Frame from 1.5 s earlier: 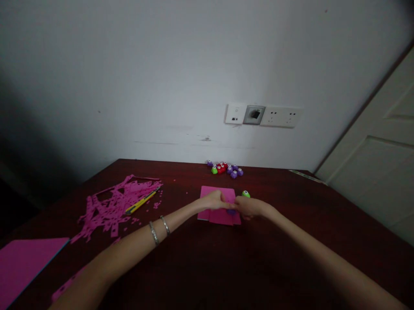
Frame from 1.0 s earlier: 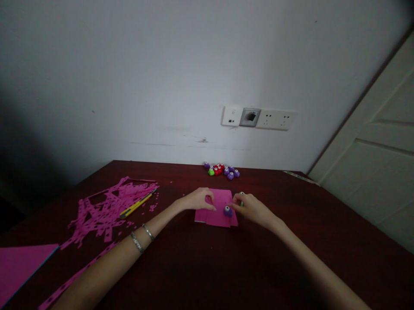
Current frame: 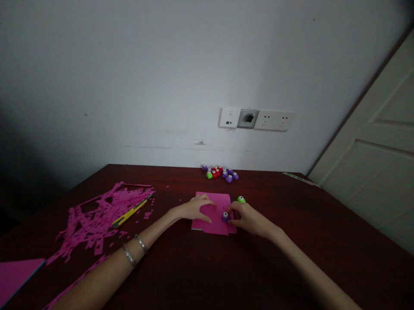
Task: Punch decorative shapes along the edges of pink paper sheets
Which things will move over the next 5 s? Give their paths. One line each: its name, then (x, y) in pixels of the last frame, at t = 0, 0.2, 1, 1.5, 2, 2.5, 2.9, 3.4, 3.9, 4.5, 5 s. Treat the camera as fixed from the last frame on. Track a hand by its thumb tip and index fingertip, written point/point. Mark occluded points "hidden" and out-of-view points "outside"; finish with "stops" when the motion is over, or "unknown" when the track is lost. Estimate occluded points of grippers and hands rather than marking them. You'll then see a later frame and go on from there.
purple craft punch: (225, 217) (226, 217) (239, 221) (241, 222) stops
green craft punch: (210, 175) (210, 175) (210, 175) (210, 175) (210, 175) (210, 175) (210, 175) (209, 175) (210, 176) (205, 173) (198, 173)
left hand: (212, 223)/(216, 208) (211, 223)/(218, 209) (211, 224)/(218, 209) (211, 224)/(217, 208) (208, 223)/(213, 206) (200, 186)/(200, 186) (205, 177)/(202, 174) (211, 178)/(205, 174) (210, 179)/(206, 177) (207, 176)/(205, 175) (200, 177)/(198, 173)
right hand: (230, 221)/(227, 216) (230, 220)/(226, 216) (243, 225)/(241, 221) (248, 229)/(247, 223) (250, 202)/(250, 194) (255, 200)/(253, 194) stops

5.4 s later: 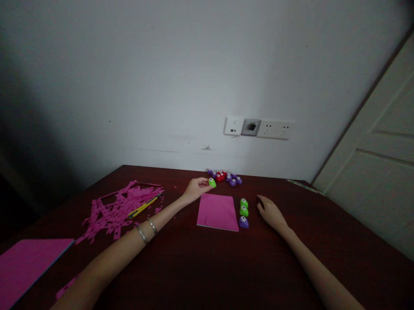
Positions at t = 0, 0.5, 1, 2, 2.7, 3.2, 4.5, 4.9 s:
green craft punch: (212, 183) (219, 190) (224, 197) (227, 200) (230, 201) (224, 210) (232, 209) (232, 209)
left hand: (213, 188)/(212, 184) (219, 196)/(219, 190) (224, 203)/(225, 195) (224, 204)/(229, 197) (211, 206)/(213, 199) (210, 214)/(208, 201) (209, 201)/(208, 201) (209, 200)/(209, 201)
right hand: (259, 203)/(257, 195) (255, 194)/(252, 191) (230, 204)/(225, 198) (227, 204)/(225, 199) (229, 204)/(228, 206) (224, 212)/(225, 217) (232, 214)/(231, 213) (232, 214)/(231, 212)

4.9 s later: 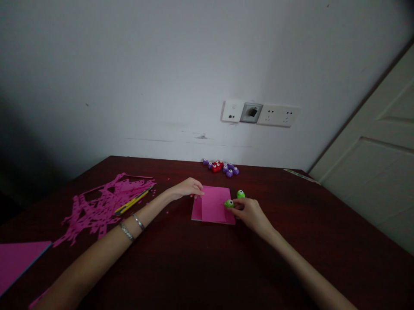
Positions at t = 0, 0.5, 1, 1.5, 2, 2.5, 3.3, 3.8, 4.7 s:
green craft punch: (229, 204) (228, 205) (228, 205) (227, 206) (228, 204) (228, 204) (225, 209) (224, 211) (224, 212)
left hand: (204, 194)/(204, 195) (204, 195)/(203, 195) (204, 195)/(204, 195) (204, 194)/(203, 194) (204, 194)/(204, 194) (205, 195)/(204, 195) (205, 193)/(204, 193) (206, 195)/(204, 195) (216, 219)/(216, 204)
right hand: (229, 208)/(227, 206) (229, 209)/(227, 206) (229, 209)/(227, 206) (228, 209)/(226, 206) (228, 208)/(227, 207) (227, 209)/(227, 207) (227, 211)/(223, 209) (227, 215)/(222, 212) (229, 217)/(224, 213)

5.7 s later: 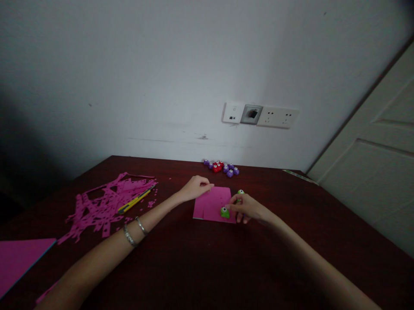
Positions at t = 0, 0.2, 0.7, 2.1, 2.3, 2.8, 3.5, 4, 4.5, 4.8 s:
green craft punch: (225, 213) (225, 213) (225, 213) (225, 211) (225, 212) (225, 213) (225, 212) (225, 211) (238, 210) (255, 196)
left hand: (214, 185)/(210, 192) (217, 189)/(212, 197) (231, 203)/(220, 210) (231, 209)/(222, 219) (231, 210)/(220, 220) (230, 214)/(217, 220) (216, 209)/(212, 203) stops
right hand: (225, 206)/(229, 207) (223, 208)/(228, 208) (222, 208)/(226, 213) (217, 210)/(230, 218) (218, 208)/(230, 219) (219, 210)/(234, 215) (225, 205)/(232, 210) (228, 215)/(227, 213) (243, 212)/(244, 211) (256, 200)/(256, 198)

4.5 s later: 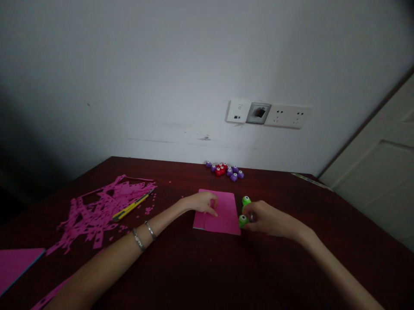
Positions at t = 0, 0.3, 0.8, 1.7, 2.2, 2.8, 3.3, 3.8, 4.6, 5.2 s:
green craft punch: (243, 221) (262, 205) (261, 209) stops
left hand: (218, 217)/(215, 211) (217, 217)/(214, 210) (218, 218)/(214, 210) (217, 215)/(215, 207) (210, 189)/(207, 181) (206, 169)/(202, 168) (212, 169)/(208, 167) (209, 167)/(208, 167) stops
right hand: (249, 224)/(250, 223) (263, 209)/(263, 207) (263, 211)/(263, 205) (228, 217)/(227, 219) stops

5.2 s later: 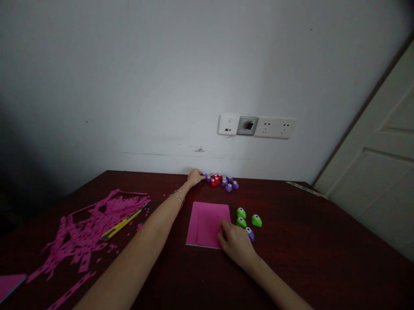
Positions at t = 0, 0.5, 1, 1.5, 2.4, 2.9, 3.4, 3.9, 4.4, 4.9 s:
purple craft punch: (204, 176) (210, 181) (204, 215) (206, 220) (211, 230) (221, 239) (228, 240) (228, 243) (228, 242) (230, 237)
left hand: (206, 177)/(203, 178) (212, 185)/(208, 182) (210, 217)/(207, 209) (212, 223)/(209, 214) (215, 233)/(213, 222) (199, 213)/(196, 211) (202, 224)/(200, 211) (201, 222)/(200, 212) (203, 208)/(201, 207) (202, 208)/(202, 207)
right hand: (222, 231)/(221, 234) (222, 232)/(221, 233) (222, 232)/(221, 233) (225, 228)/(221, 224) (219, 233)/(214, 224) (226, 240)/(222, 232) (232, 242)/(229, 236) (233, 245)/(229, 235) (231, 244)/(230, 234) (231, 240)/(233, 235)

